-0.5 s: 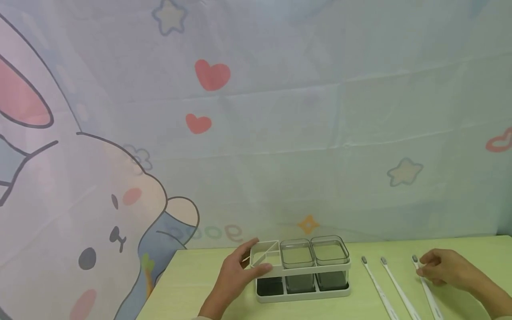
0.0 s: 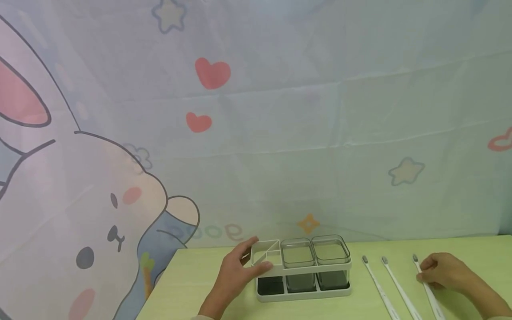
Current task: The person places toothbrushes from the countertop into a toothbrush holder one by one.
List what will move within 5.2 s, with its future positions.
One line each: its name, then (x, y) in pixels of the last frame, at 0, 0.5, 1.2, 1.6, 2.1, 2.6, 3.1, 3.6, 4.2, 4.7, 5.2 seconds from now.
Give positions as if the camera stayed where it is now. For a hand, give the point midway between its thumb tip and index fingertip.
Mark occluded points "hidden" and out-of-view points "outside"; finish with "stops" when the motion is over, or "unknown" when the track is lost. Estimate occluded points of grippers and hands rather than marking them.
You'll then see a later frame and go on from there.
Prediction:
white toothbrush: (429, 289) (428, 285) (414, 262) (399, 250) (382, 247) (359, 240) (335, 234) (310, 229) (294, 225) (286, 223) (280, 226)

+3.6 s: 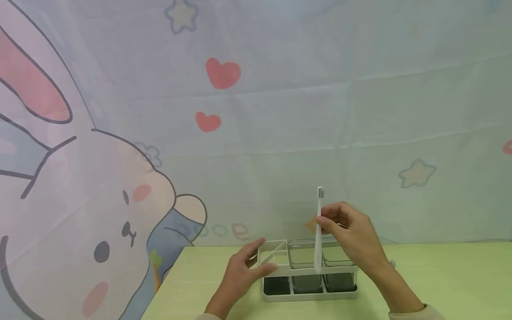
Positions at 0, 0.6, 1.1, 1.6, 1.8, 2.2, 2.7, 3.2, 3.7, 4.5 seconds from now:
white toothbrush: (318, 230) (302, 225) (294, 224) (287, 226) (285, 230) (281, 239) (280, 245) (279, 249) stops
right hand: (312, 214) (297, 210) (291, 209) (284, 212) (281, 216) (276, 222) (274, 228) (274, 232) stops

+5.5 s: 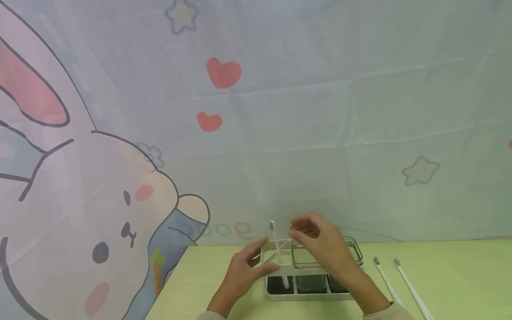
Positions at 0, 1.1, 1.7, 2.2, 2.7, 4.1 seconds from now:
right hand: (286, 225) (349, 230) (364, 231) (376, 236) (383, 250) unknown

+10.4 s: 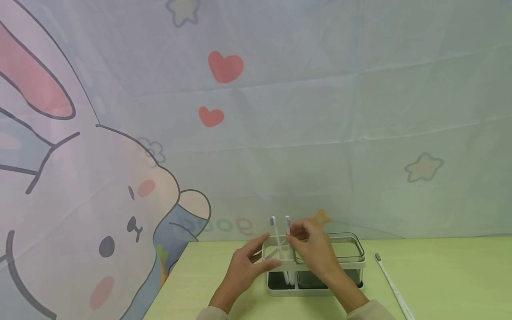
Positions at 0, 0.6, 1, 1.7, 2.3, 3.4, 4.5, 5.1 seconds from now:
right hand: (284, 230) (289, 225) (305, 220) (334, 218) (349, 223) (369, 239) (372, 253) unknown

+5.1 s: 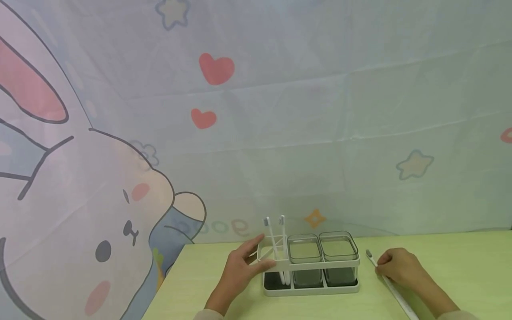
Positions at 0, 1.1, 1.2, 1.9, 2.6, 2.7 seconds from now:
white toothbrush: hidden (389, 253) (386, 249) (373, 236) (344, 230) (339, 229)

